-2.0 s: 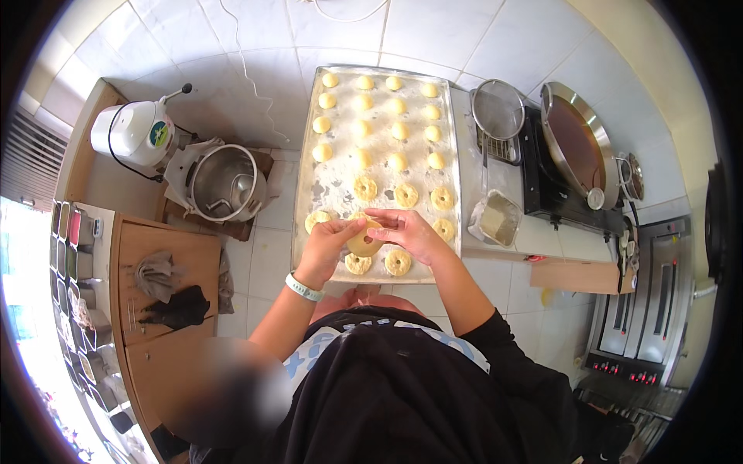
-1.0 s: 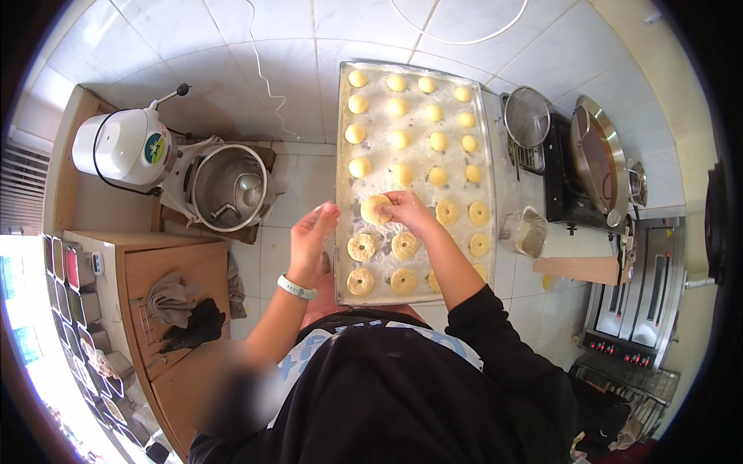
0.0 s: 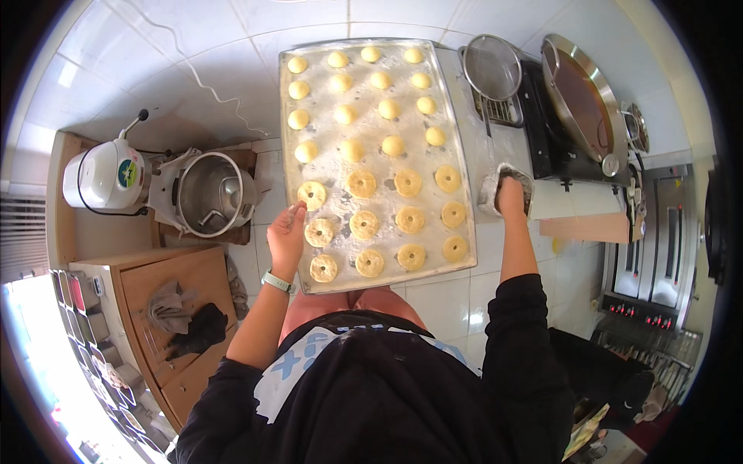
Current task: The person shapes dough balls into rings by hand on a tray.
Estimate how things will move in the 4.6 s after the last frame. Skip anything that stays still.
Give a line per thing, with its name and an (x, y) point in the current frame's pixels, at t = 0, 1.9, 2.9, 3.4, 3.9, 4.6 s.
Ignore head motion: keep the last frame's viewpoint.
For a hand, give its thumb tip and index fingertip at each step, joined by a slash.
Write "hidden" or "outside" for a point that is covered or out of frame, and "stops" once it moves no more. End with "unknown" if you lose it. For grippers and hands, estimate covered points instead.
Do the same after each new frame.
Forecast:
pale yellow dough piece: (392, 146) (392, 146) (420, 199) (429, 209) (432, 220) (432, 228)
left hand: (302, 210)/(302, 204) (287, 241)/(305, 230) (417, 197)/(424, 203) (424, 205)/(424, 191) (422, 207)/(423, 200) (421, 206)/(424, 205)
right hand: (499, 185)/(501, 185) (400, 158)/(395, 149) (428, 219)/(430, 202) (440, 205)/(437, 184) (442, 211)/(437, 192) (444, 218)/(438, 201)

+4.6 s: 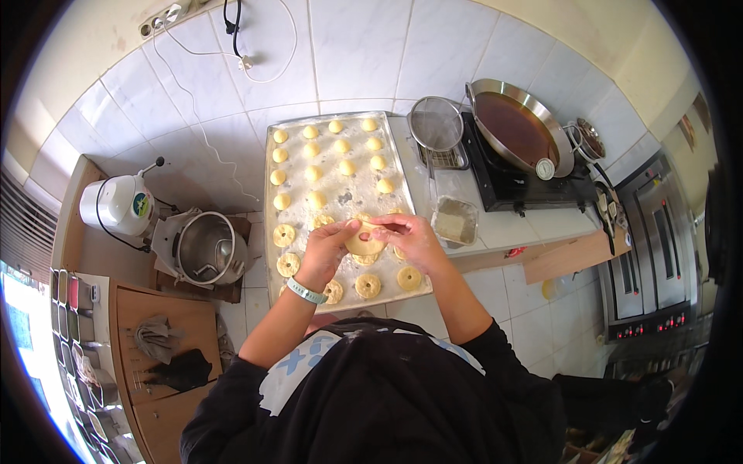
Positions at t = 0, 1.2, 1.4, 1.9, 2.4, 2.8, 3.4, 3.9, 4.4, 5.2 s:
pale yellow dough piece: (365, 239) (366, 237) (368, 242) (363, 241) (368, 205) (356, 196) stops
left hand: (356, 224)/(363, 227) (355, 222)/(362, 230) (360, 224)/(365, 233) (359, 224)/(364, 233) (293, 223)/(301, 221) (280, 235)/(287, 233) (316, 222)/(326, 223) (325, 200)/(364, 214) (289, 221)/(314, 222) (288, 228)/(308, 227)
right hand: (376, 232)/(372, 221) (376, 232)/(372, 220) (373, 233)/(369, 220) (369, 233)/(365, 220) (368, 206)/(367, 203) (380, 192)/(377, 181) (451, 222)/(452, 225) (373, 214)/(387, 190) (369, 206)/(380, 183) (394, 200)/(391, 195)

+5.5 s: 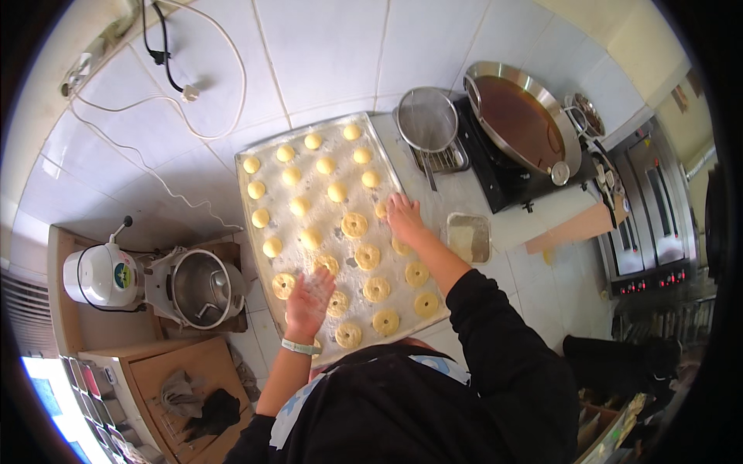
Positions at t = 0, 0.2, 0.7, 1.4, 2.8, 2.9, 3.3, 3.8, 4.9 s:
pale yellow dough piece: (383, 209) (370, 247) (370, 282) (378, 302) (371, 309) (372, 312) (366, 306) (370, 309) (372, 304)
left hand: (301, 276)/(320, 270) (333, 275)/(347, 273) (362, 278)/(370, 282) (366, 297)/(363, 283) (352, 290)/(361, 286) (354, 290)/(363, 287) (352, 288)/(361, 284) (356, 292)/(364, 289) (361, 289)/(367, 286)
right hand: (385, 220)/(389, 206) (368, 252)/(373, 238) (376, 298)/(375, 280) (382, 291)/(374, 278) (377, 293)/(368, 279) (373, 295)/(365, 281) (373, 291)/(366, 278) stops

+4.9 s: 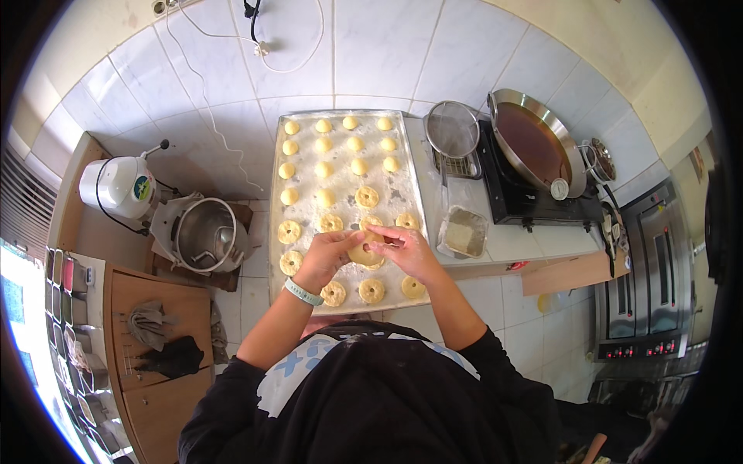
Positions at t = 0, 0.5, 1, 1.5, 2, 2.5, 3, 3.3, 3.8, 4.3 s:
pale yellow dough piece: (366, 248) (363, 258) (368, 246) (392, 215) (401, 194) stops
left hand: (359, 235)/(365, 240) (358, 241)/(363, 246) (361, 231)/(366, 240) (343, 231)/(342, 230) (305, 231)/(309, 233) (332, 228)/(338, 231) (283, 205)/(327, 210) (233, 229)/(268, 224) (236, 242)/(262, 236) (245, 242)/(266, 237)
right hand: (374, 245)/(369, 227) (369, 252)/(360, 233) (375, 242)/(372, 224) (392, 216)/(390, 209) (439, 190)/(436, 184) (461, 238)/(462, 241) (326, 229)/(333, 201) (314, 222)/(321, 195) (338, 206)/(334, 189) (339, 211)/(333, 204)

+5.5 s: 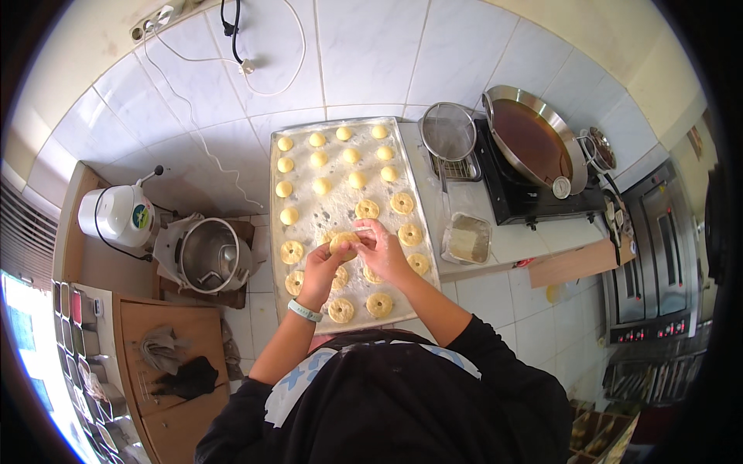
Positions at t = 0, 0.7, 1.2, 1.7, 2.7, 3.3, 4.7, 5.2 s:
pale yellow dough piece: (344, 242) (354, 254) (352, 264) (361, 266) (367, 264) (356, 255) (331, 212) (331, 212)
left hand: (344, 243)/(350, 240) (347, 248)/(352, 243) (339, 251)/(346, 249) (347, 250)/(354, 249) (358, 248)/(363, 251) (340, 240)/(346, 244) (302, 253)/(312, 256) (261, 241)/(307, 238)
right hand: (354, 242)/(352, 230) (364, 253)/(360, 238) (356, 256)/(350, 243) (364, 255)/(359, 243) (370, 259)/(365, 243) (357, 254)/(352, 243) (466, 235)/(467, 237) (306, 264)/(306, 234)

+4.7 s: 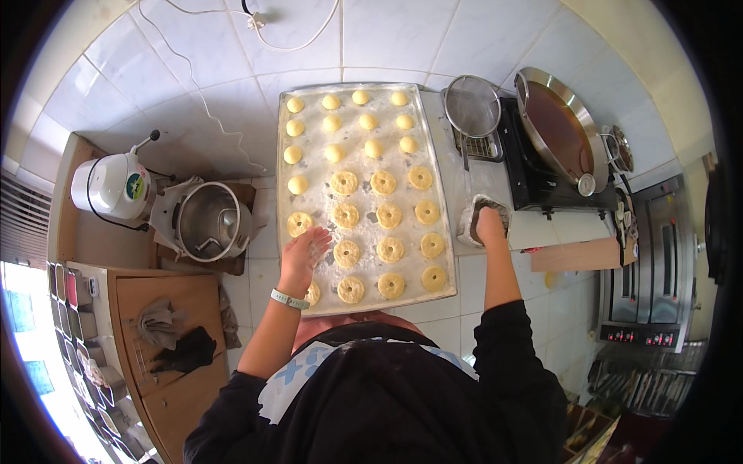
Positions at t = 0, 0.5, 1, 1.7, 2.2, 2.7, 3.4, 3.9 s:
pale yellow dough piece: (297, 184) (297, 184) (297, 184) (297, 184) (297, 184) (297, 184) (329, 217) (368, 225)
left hand: (309, 228)/(320, 231) (265, 216)/(315, 212) (220, 242)/(252, 231) (231, 246)/(254, 238) (234, 248)/(253, 240) (238, 246)/(255, 237) (327, 219)/(337, 221) (366, 228)/(367, 220)
right hand: (479, 215)/(480, 218) (313, 241)/(314, 207) (291, 213)/(291, 183) (292, 213)/(292, 181) (317, 193)/(308, 186) (312, 199)/(310, 187) (340, 240)/(341, 219) (379, 227)/(377, 213)

